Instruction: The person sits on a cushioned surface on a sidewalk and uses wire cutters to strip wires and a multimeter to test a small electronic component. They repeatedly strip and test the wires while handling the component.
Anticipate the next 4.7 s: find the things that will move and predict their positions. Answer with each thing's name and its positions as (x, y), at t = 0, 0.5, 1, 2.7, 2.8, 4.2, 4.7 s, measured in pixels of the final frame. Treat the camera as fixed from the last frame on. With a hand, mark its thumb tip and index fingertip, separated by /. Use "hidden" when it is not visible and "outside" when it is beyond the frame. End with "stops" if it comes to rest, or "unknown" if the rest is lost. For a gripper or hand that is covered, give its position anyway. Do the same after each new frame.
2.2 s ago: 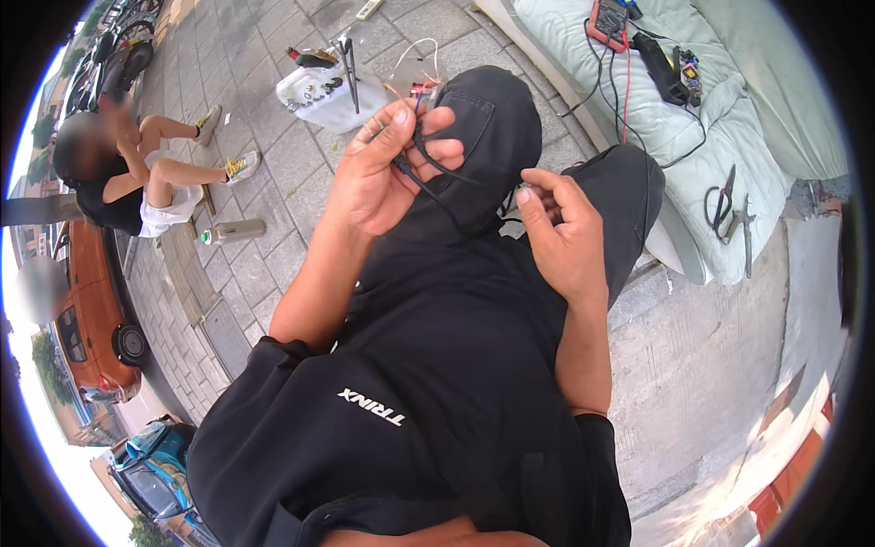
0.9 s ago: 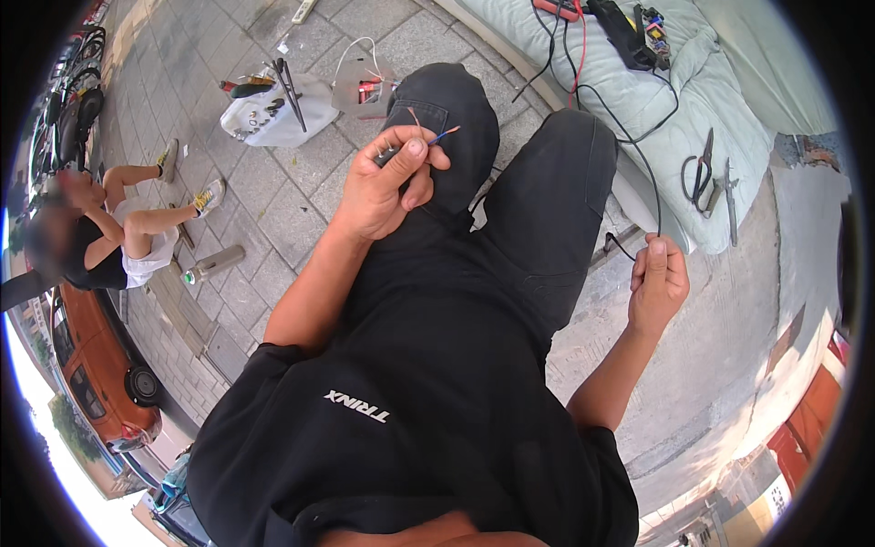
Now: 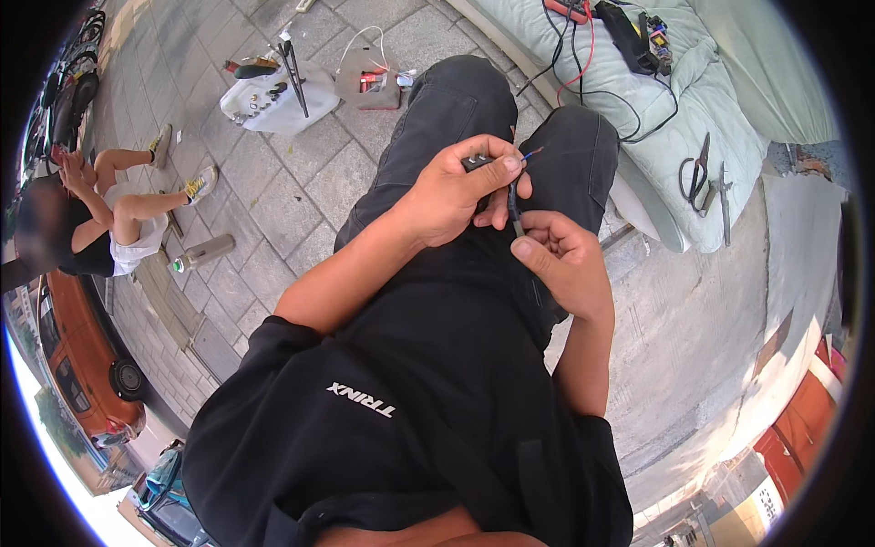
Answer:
black power cord with two-pin plug: (477, 163) (464, 180) (449, 176) (402, 116) (401, 115) (439, 155) (438, 155)
black multimeter probe: (517, 223) (619, 198) (583, 186) (496, 159) (495, 159) hidden hidden
left hand: (516, 159)/(520, 169) (504, 186)/(506, 190) (494, 173)/(501, 170) (425, 115)/(410, 128) (424, 115)/(409, 128) (473, 159)/(469, 159) (470, 159)/(466, 159)
right hand: (525, 230)/(525, 219) (640, 186)/(604, 185) (579, 172)/(554, 170) (538, 203)/(543, 214) (538, 204)/(544, 215) (534, 181)/(545, 161) (524, 185)/(535, 170)

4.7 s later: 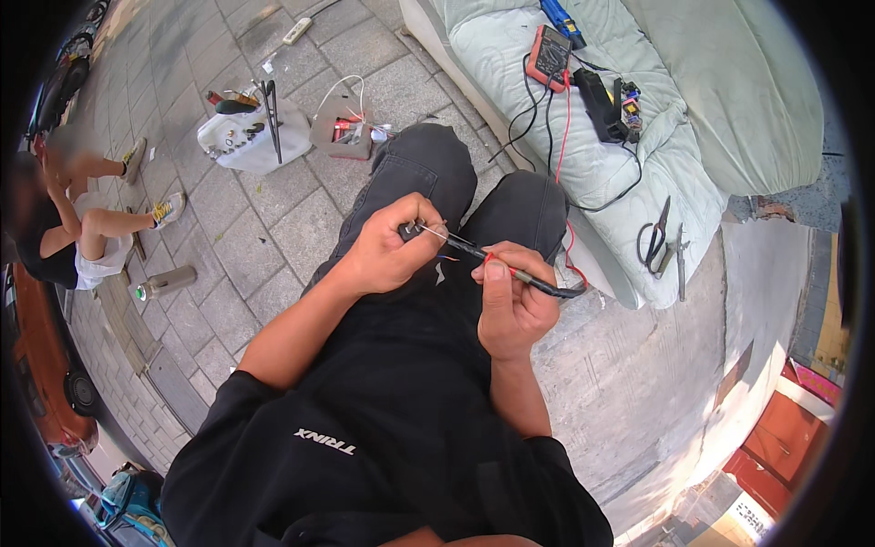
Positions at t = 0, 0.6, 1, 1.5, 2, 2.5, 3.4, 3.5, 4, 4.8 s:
red multimeter probe: (503, 265) (493, 268) (498, 277) (496, 275) (524, 270) (482, 255) (491, 251) (493, 250) (490, 254) (486, 254)
left hand: (440, 235)/(436, 235) (443, 232)/(437, 235) (442, 234)/(435, 235) (437, 235)/(436, 236) (448, 233)/(441, 234) (446, 234)/(441, 236) (446, 223)/(434, 210) (443, 237)/(433, 219) (445, 239)/(453, 224) (454, 247)/(455, 237)
right hand: (491, 268)/(503, 254) (479, 270)/(491, 258) (481, 276)/(495, 266) (481, 271)/(497, 261) (522, 272)/(531, 258) (473, 253)/(478, 235) (463, 257)/(460, 232) (464, 255)/(461, 231) (464, 256)/(460, 234) (468, 255)/(464, 240)

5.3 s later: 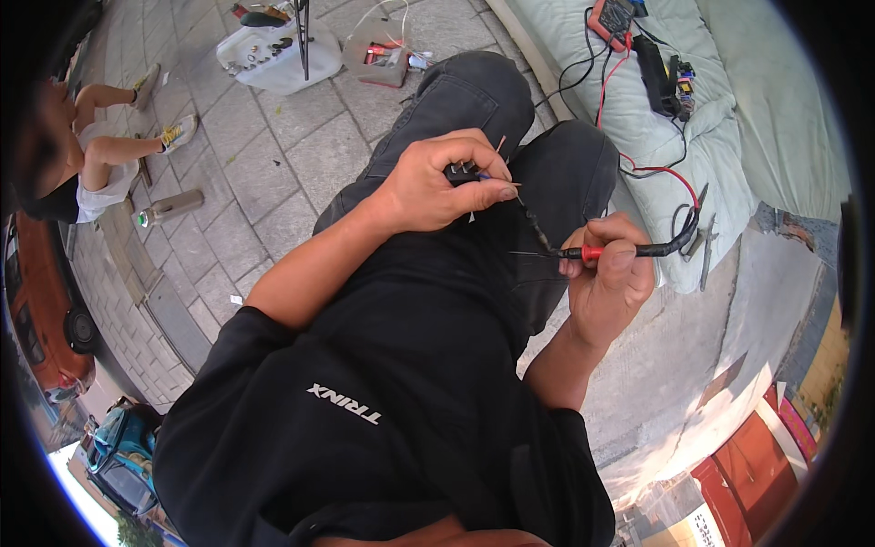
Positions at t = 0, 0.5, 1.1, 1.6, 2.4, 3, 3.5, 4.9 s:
black power cord with two-pin plug: (462, 172) (461, 174) (461, 175) (462, 176) (470, 172) (469, 180) (468, 182) (479, 194)
black multimeter probe: (539, 232) (529, 219) (523, 212) (526, 212) (539, 226) hidden hidden hidden
red multimeter probe: (595, 253) (545, 253) (527, 245) (532, 248) (604, 276) (548, 238) (553, 229) (559, 215)
right hand: (625, 250)/(595, 221) (541, 264)/(552, 238) (515, 247)/(527, 227) (525, 245)/(535, 228) (610, 265)/(586, 240) (525, 216)/(532, 195) (523, 212)/(530, 188) (530, 201)/(532, 184)

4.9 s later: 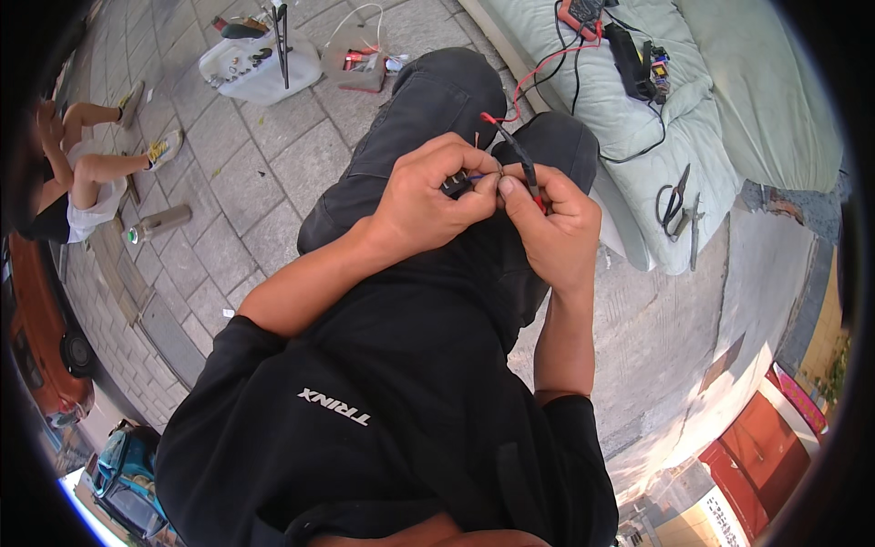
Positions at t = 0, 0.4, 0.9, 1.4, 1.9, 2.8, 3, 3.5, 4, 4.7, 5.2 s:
black power cord with two-pin plug: (457, 183) (462, 186) (457, 178) (458, 184) (474, 184) (495, 164) (484, 169) (473, 152) (483, 151) (499, 154) (510, 140)
black multimeter probe: hidden hidden hidden hidden (544, 233) (583, 201) (601, 200) (636, 169) (631, 162) (638, 155) hidden
red multimeter probe: (537, 198) (530, 201) (539, 202) (526, 175) (543, 181) (598, 156) (622, 165) (656, 141) (653, 135) (659, 127) (638, 107)
left hand: (491, 183)/(490, 172) (497, 186)/(502, 181) (498, 184)/(507, 183) (501, 190)/(500, 186) (507, 196)/(509, 191) (516, 181)/(525, 154) (499, 187)/(518, 165) (475, 179)/(499, 140) (483, 183)/(499, 130) (503, 175)/(509, 141) (514, 173)/(530, 122)
right hand: (507, 186)/(508, 170) (509, 187)/(521, 174) (515, 196)/(520, 173) (513, 188)/(504, 178) (523, 200)/(526, 199) (563, 165)/(573, 163) (592, 164)/(600, 165) (630, 135)/(635, 137) (632, 132)/(638, 134) (641, 127)/(646, 131) (648, 114)/(648, 110)

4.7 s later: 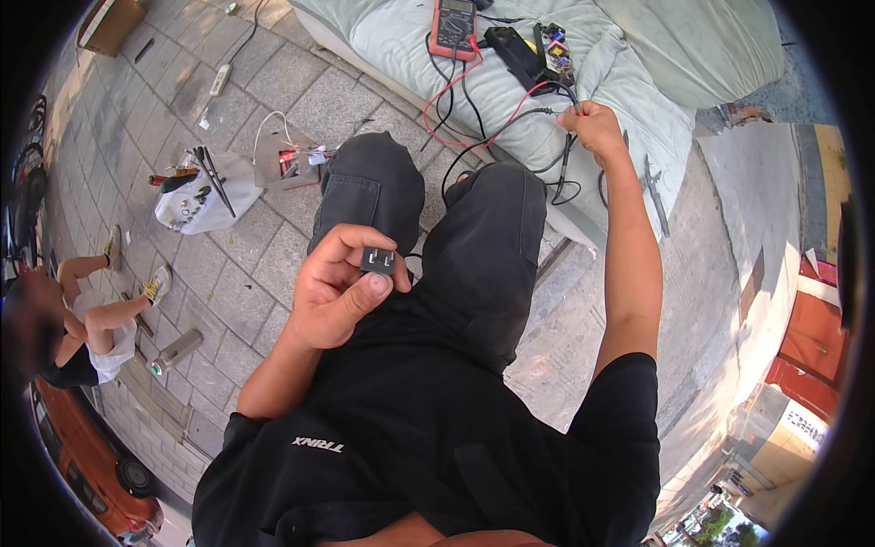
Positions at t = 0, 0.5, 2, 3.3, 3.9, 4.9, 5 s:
black power cord with two-pin plug: (379, 260) (351, 274) (376, 195) (392, 205) (408, 210) stops
black multimeter probe: (567, 148) hidden (583, 111) stops
red multimeter probe: (577, 109) (550, 99) (483, 167) (476, 203) (495, 199) (481, 248) (483, 244)
left hand: (384, 281)/(388, 239) (361, 302)/(369, 243) (373, 207)/(384, 180) (394, 231)/(383, 182) (406, 233)/(402, 188) (405, 221)/(410, 226) (405, 220)/(411, 224)
right hand: (559, 118)/(566, 119) (562, 102)/(560, 97) (455, 178)/(450, 162) (411, 199)/(413, 184) (424, 193)/(418, 186) (432, 203)/(429, 181) (433, 201)/(430, 179)

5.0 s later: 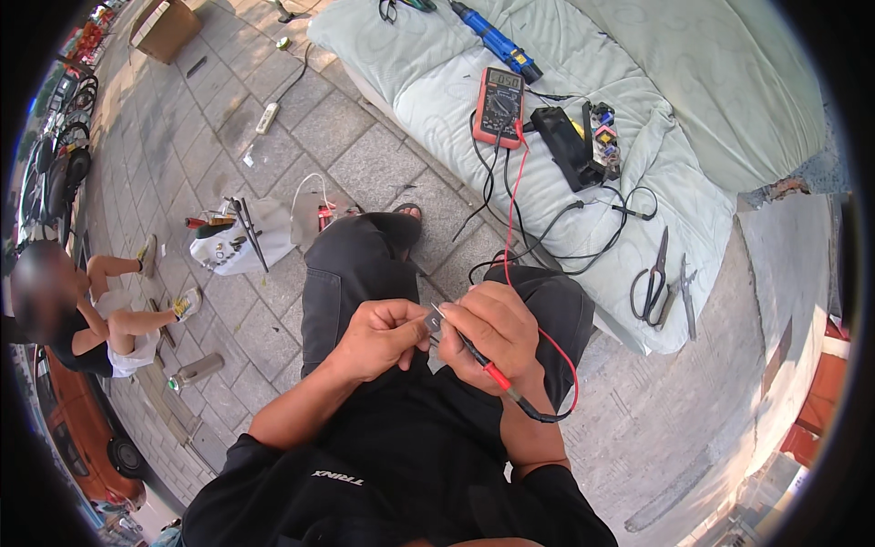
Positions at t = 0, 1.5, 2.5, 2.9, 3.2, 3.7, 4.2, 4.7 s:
black power cord with two-pin plug: (433, 324) (530, 257) (502, 233) (500, 250) (496, 255) (483, 266) (500, 274) (513, 269)
red multimeter probe: (496, 375) (589, 219) (591, 269) (580, 285) (568, 284) (556, 278) (565, 301) (575, 298)
left hand: (429, 324)/(435, 327) (481, 267)/(483, 261) (487, 248)/(499, 234) (491, 260)/(502, 236) (491, 248)/(501, 239) (477, 256)/(483, 252) (493, 268)/(495, 270) (508, 267)/(505, 270)
right hand: (455, 322)/(453, 306) (553, 225)/(537, 228) (536, 231)/(538, 220) (522, 255)/(520, 244) (510, 258)/(512, 248) (492, 263)/(502, 246) (637, 273)/(631, 261) (597, 220)/(592, 197)

